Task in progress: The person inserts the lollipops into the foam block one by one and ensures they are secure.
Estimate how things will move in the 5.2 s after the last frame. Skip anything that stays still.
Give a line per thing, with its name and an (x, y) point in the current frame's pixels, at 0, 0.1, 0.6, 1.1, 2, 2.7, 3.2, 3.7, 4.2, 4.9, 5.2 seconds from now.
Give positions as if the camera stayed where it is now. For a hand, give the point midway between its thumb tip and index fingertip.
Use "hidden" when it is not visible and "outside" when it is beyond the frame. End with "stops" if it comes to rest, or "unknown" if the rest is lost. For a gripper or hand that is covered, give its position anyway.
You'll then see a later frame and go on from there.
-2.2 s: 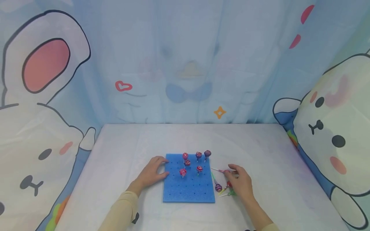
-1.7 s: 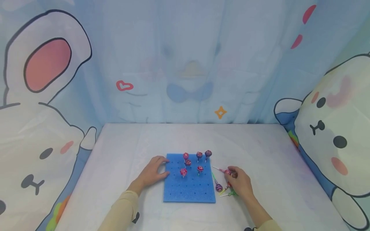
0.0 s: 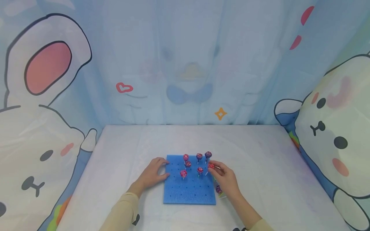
red lollipop: (231, 186) (231, 186) (231, 186) (231, 186) (231, 186) (231, 186) (232, 185) (229, 176) (209, 179) (197, 185) (196, 189)
right hand: (218, 164) (217, 165) (214, 169) (214, 169) (229, 168) (241, 181) (240, 181) (234, 171) (215, 175) (204, 182) (203, 184)

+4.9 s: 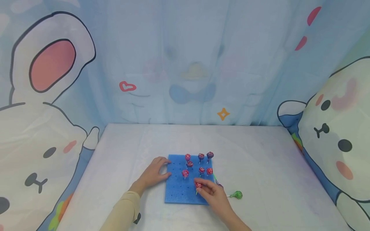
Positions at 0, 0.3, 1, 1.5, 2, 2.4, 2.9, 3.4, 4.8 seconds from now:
green lollipop: (238, 195) (238, 195) (238, 195) (238, 195) (238, 195) (238, 195) (238, 193) (234, 182) (214, 179)
right hand: (205, 182) (204, 185) (205, 185) (211, 183) (238, 175) (245, 182) (244, 188) (241, 177) (222, 174)

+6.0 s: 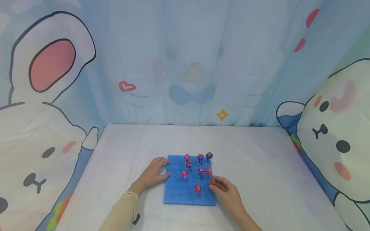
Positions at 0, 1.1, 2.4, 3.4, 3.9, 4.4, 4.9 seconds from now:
purple lollipop: (219, 188) (219, 188) (229, 178) (213, 189) (212, 189) stops
right hand: (220, 178) (230, 186) (236, 174) (222, 185) (220, 186) stops

